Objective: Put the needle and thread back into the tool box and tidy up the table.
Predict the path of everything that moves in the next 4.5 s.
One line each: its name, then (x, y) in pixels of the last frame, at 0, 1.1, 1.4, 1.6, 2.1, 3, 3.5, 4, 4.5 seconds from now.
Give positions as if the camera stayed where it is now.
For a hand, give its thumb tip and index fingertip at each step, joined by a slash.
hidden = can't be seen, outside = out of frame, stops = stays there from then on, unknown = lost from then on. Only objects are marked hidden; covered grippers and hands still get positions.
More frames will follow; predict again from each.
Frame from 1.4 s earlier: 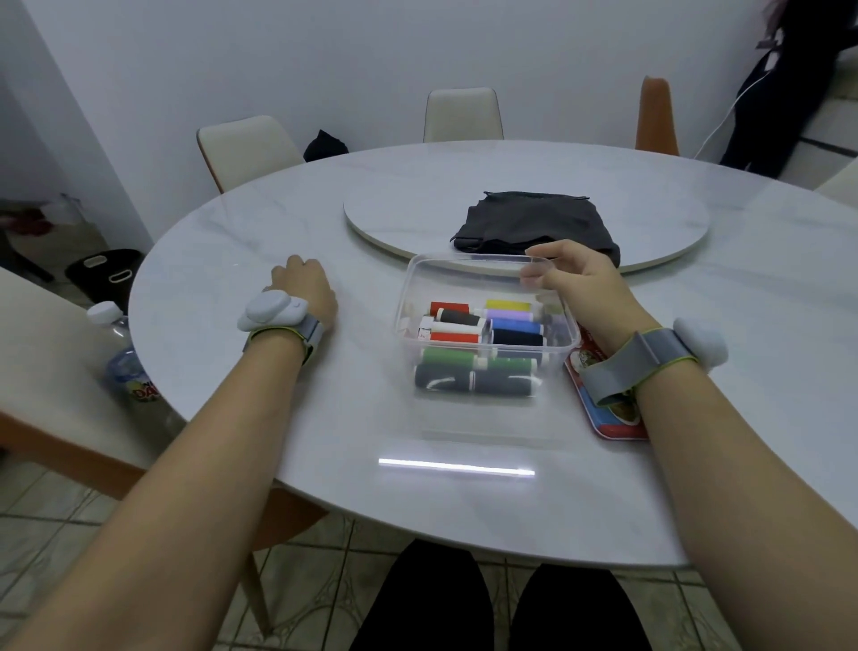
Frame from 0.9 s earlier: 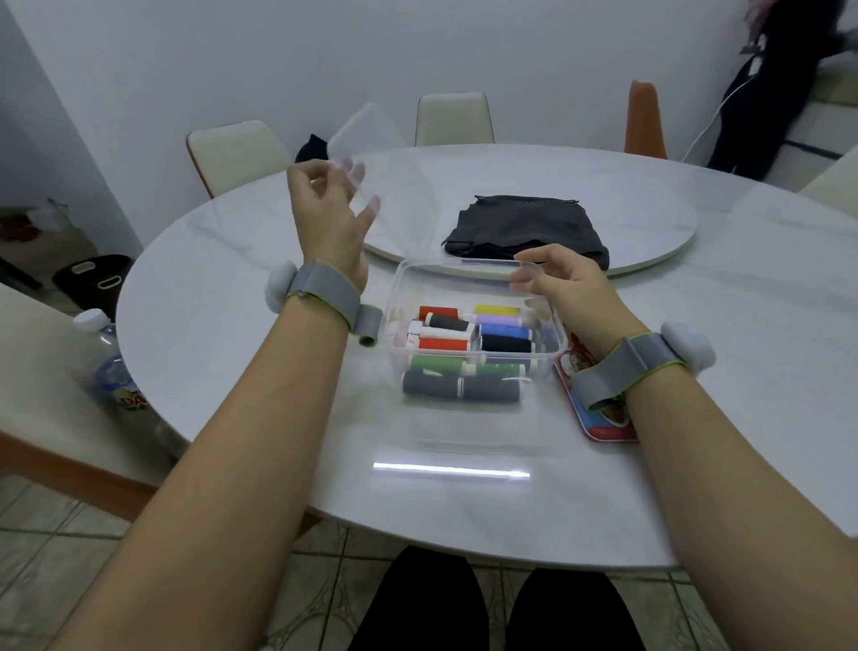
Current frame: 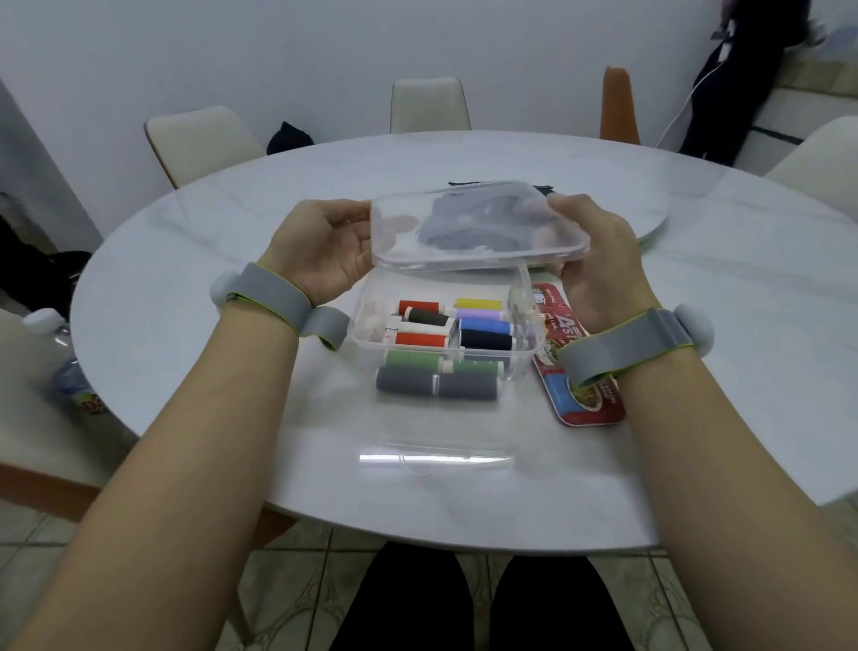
clear plastic lid: (477, 224) (449, 292) (449, 293) (450, 292) (450, 293) (457, 301) (439, 300) stops
left hand: (367, 211)/(401, 210) (379, 242)/(385, 249) (382, 245)/(388, 253) (393, 225)/(385, 227) (443, 270)/(420, 244) (488, 299)/(454, 264) (468, 299)/(463, 263) (468, 297)/(461, 263) (451, 275)/(446, 289)
right hand: (549, 201)/(535, 215) (530, 276)/(537, 296) (527, 282)/(523, 277) (529, 242)/(541, 212) (458, 272)/(491, 244) (520, 255)/(510, 234) (537, 341)/(534, 335) (532, 340)/(529, 335) (547, 328)/(548, 311)

